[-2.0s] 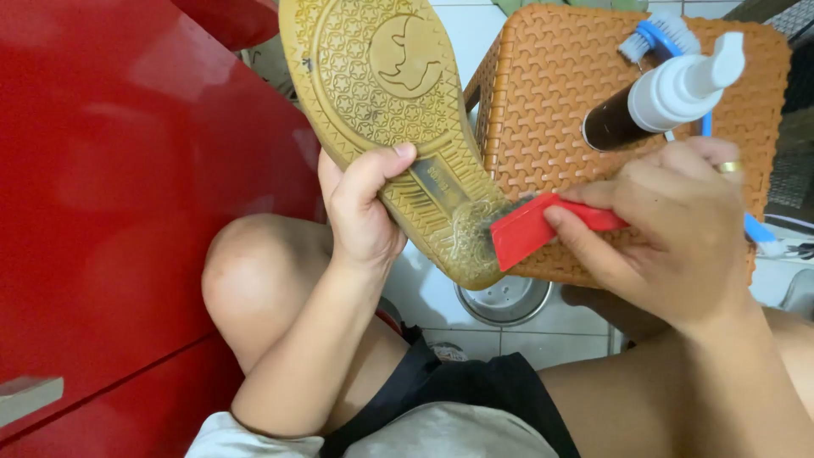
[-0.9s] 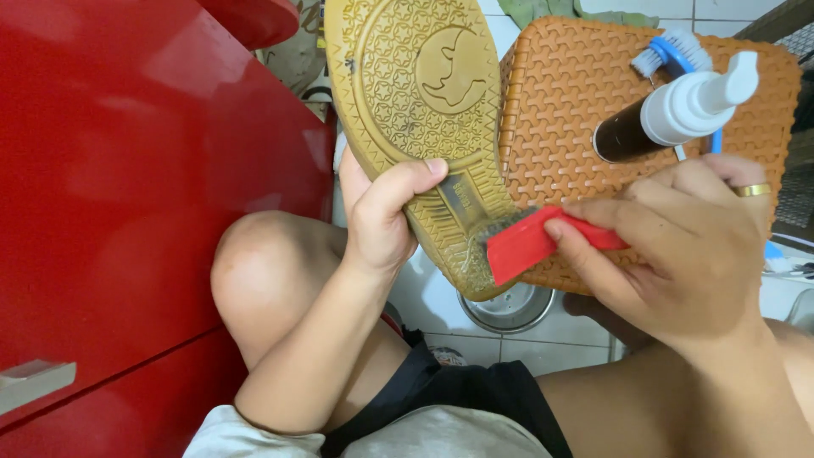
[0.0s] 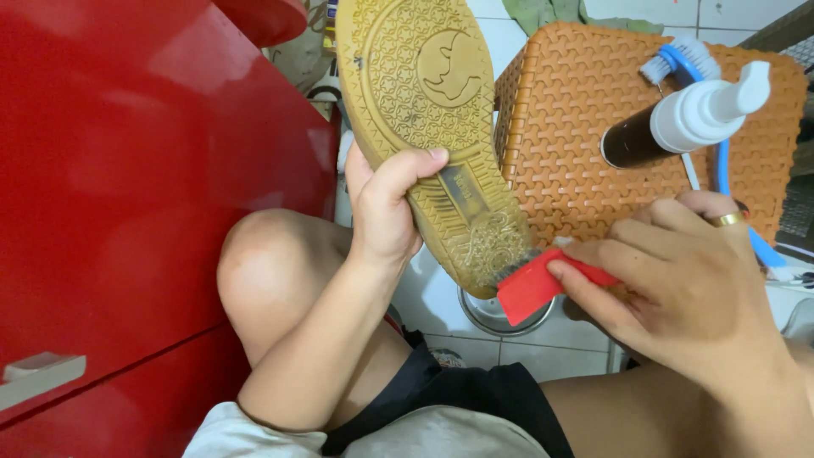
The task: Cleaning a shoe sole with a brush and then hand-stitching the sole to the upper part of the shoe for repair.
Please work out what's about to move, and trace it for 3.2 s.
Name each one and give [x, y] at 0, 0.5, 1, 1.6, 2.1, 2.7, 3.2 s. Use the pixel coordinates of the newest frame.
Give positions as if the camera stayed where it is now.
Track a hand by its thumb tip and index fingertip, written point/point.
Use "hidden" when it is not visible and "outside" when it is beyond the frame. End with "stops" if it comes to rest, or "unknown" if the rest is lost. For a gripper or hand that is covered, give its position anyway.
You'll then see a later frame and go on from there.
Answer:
red scrub brush with black grip: [588, 272] [611, 257] [566, 279] [596, 268] [612, 220] [538, 278] [651, 208]
left hand: [436, 154]/[422, 105] [421, 140]/[411, 99] [428, 150]/[414, 100] [443, 160]/[433, 100] [447, 162]/[437, 107] [451, 164]/[434, 117] [434, 151]/[419, 112]
right hand: [555, 264]/[571, 264] [580, 237]/[607, 249] [531, 264]/[557, 263] [563, 261]/[583, 266] [572, 202]/[593, 211] [504, 259]/[519, 252] [606, 194]/[621, 191]

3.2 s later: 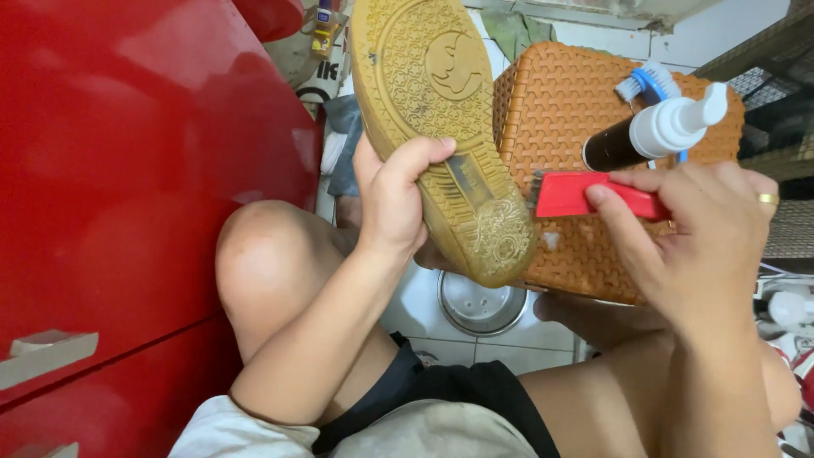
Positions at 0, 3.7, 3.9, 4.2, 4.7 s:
tan suede shoe: [439, 127] [434, 189] [432, 165] [484, 157] [422, 156]
red scrub brush with black grip: [632, 201] [536, 228] stops
yellow and dark grey cloth: hidden hidden hidden [618, 113] [629, 247]
left hand: [445, 143]/[430, 108] [431, 139]/[456, 125] [417, 82]/[470, 80] [436, 66]/[494, 59] [379, 111]/[418, 90]
right hand: [594, 188]/[605, 187] [716, 268]/[705, 281] [723, 245]/[698, 213] [601, 159]/[567, 93] [590, 341]/[623, 292]

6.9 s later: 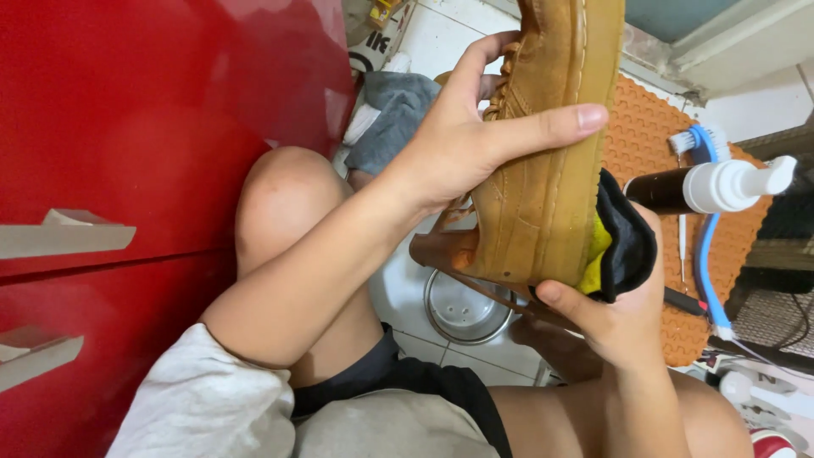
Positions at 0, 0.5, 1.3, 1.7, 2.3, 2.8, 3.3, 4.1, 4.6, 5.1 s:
tan suede shoe: [547, 146] [552, 141] [543, 126] [566, 166] [543, 142] [569, 157] [502, 122] [517, 136] [516, 134] [488, 128]
yellow and dark grey cloth: [616, 242] [650, 234] [574, 351] [551, 285] [525, 360] [652, 312] [529, 311] [600, 227] [662, 263] [652, 282]
left hand: [587, 118]/[534, 46] [592, 104]/[566, 64] [515, 64]/[563, 72] [541, 134]/[581, 149] [497, 114]/[550, 104] [574, 152]/[592, 92] [497, 23]/[475, 21] [542, 54]/[477, 49] [490, 24]/[507, 43] [442, 24]/[509, 54]
right hand: [553, 287]/[616, 195] [650, 255]/[658, 211] [584, 387]/[570, 324] [543, 300]/[562, 262] [520, 410]/[510, 352] [621, 335]/[659, 288] [535, 353]/[522, 290] [577, 263]/[611, 203] [648, 297]/[678, 231] [659, 332]/[682, 274]

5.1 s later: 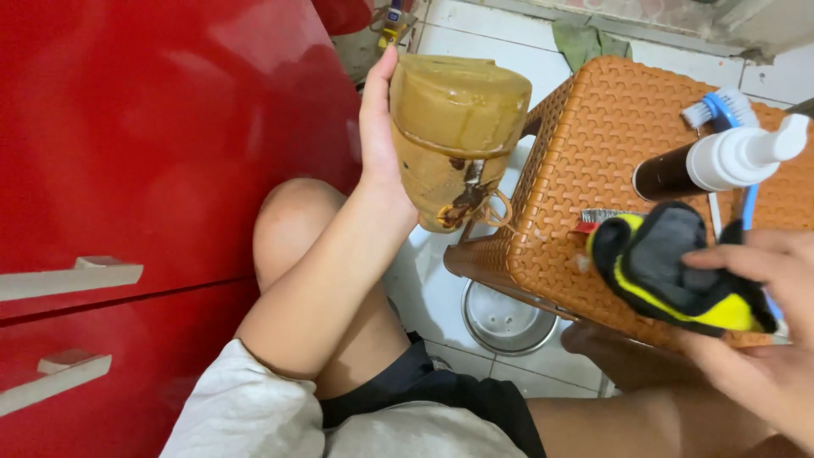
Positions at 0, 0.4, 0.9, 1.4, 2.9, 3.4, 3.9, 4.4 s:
tan suede shoe: [458, 134] [460, 133] [484, 162] [486, 165] [497, 155] [515, 163] [521, 176] [521, 189]
yellow and dark grey cloth: [668, 270] [658, 271] [562, 298] [640, 272] outside outside outside hidden
thin metal pick with white handle: [715, 214] [715, 214] [715, 214] [715, 214] [715, 214] [715, 197] [769, 178] [668, 303]
left hand: [394, 47]/[466, 61] [390, 48]/[448, 52] [421, 77]/[489, 96] [423, 77]/[480, 95] [467, 68]/[499, 88] [543, 123]/[504, 90] [552, 126]/[516, 104] [551, 127]/[506, 124]
right hand: [684, 326]/[700, 258] [638, 308]/[695, 266] [577, 341]/[563, 292] [630, 304]/[658, 267] outside [706, 207]/[720, 198] [766, 210]/[763, 213] [679, 324]/[660, 299]

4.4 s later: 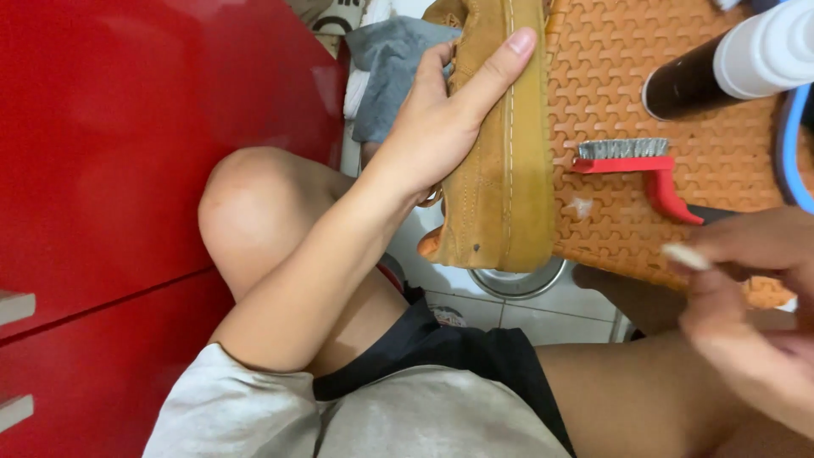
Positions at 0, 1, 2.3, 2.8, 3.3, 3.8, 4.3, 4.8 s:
thin metal pick with white handle: [689, 258] [547, 261] [552, 251] [555, 260] [549, 255] [550, 253] [553, 249] [555, 246]
left hand: [519, 45]/[477, 47] [529, 58]/[491, 52] [525, 57]/[503, 51] [529, 58]/[493, 50] stops
right hand: [703, 280]/[679, 250] [582, 274]/[557, 251] [589, 263]/[559, 242] [601, 271]/[561, 248] [582, 266]/[556, 250] [585, 262]/[558, 242] [586, 258]/[561, 239] [593, 257]/[564, 236]

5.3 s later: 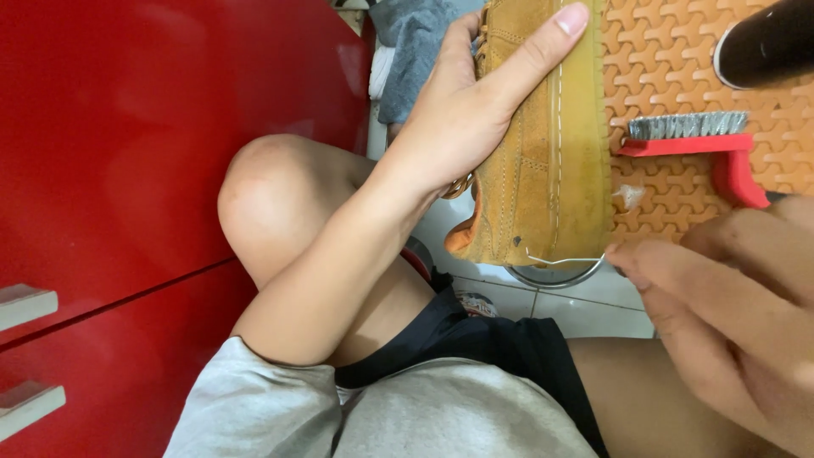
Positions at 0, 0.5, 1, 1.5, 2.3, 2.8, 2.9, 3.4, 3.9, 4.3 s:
left hand: [567, 19]/[526, 14] [566, 21]/[538, 15] [567, 21]/[549, 22] [568, 23]/[527, 13] [569, 25]/[521, 16] [565, 26]/[518, 12] stops
right hand: [648, 269]/[620, 247] [631, 260]/[602, 248] [630, 258]/[599, 248] [631, 254]/[599, 239] [641, 257]/[609, 246] [636, 253]/[602, 237] [634, 259]/[603, 236] [631, 260]/[598, 245] stops

